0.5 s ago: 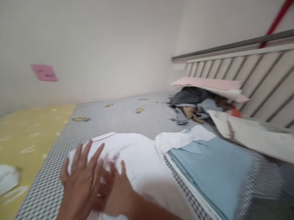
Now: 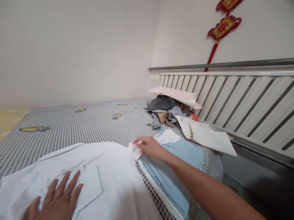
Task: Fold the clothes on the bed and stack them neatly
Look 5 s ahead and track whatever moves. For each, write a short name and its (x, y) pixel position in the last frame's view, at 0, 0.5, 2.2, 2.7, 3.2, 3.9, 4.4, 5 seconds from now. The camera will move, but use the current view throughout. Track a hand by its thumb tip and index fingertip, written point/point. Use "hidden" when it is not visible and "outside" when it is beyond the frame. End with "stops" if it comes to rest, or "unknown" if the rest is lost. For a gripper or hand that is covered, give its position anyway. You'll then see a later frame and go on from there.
white long-sleeved shirt: (103, 186) (98, 192) hidden outside hidden hidden hidden outside
right hand: (138, 147)/(135, 147) (167, 133)/(167, 132) unknown

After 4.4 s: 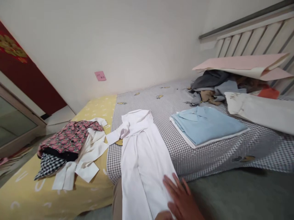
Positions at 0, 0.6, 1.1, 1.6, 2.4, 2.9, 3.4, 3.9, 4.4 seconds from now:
white long-sleeved shirt: (143, 159) (142, 144) (141, 135) (143, 137) (142, 142) (139, 140) stops
right hand: (171, 198)/(166, 179) (164, 127)/(160, 128) (159, 120)/(157, 120) (162, 119)/(159, 119) (150, 128)/(149, 124) (149, 127)/(149, 123) (149, 126)/(150, 121) (149, 126)/(150, 124) (152, 126)/(153, 129)

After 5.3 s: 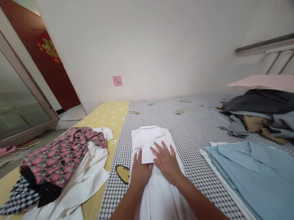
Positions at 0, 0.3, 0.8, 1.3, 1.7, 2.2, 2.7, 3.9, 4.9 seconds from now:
white long-sleeved shirt: (156, 174) (156, 181) outside outside outside outside outside (155, 186) (154, 185)
left hand: (151, 163)/(151, 152) (148, 166)/(149, 158) outside outside outside unknown
right hand: (157, 158)/(153, 149) (153, 165)/(152, 152) outside outside outside unknown

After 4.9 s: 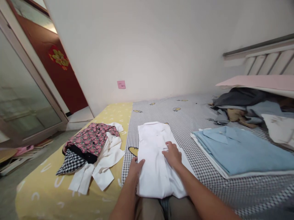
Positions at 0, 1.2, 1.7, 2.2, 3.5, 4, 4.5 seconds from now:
white long-sleeved shirt: (157, 159) (160, 158) (166, 187) (168, 196) (155, 162) (158, 163) (158, 160)
left hand: (145, 159)/(140, 159) (146, 179)/(143, 187) outside outside unknown
right hand: (163, 149)/(164, 144) (188, 183)/(190, 183) outside outside (168, 146)/(165, 145) (167, 142)/(165, 141) (166, 135)/(165, 134)

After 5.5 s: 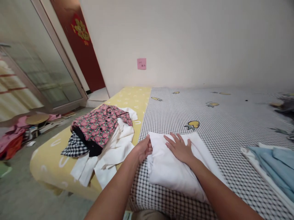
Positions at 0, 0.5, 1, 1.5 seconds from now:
right hand: (166, 143)/(164, 137) (168, 143)/(165, 135) (195, 132)/(191, 120) (192, 170)/(189, 157)

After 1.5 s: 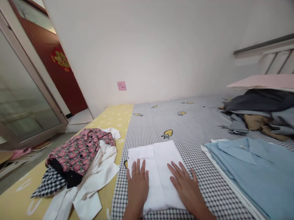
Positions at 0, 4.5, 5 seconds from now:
white long-sleeved shirt: (156, 174) (165, 179) (163, 179)
right hand: (170, 176)/(167, 164) (204, 191)/(189, 186) (194, 190)/(198, 184)

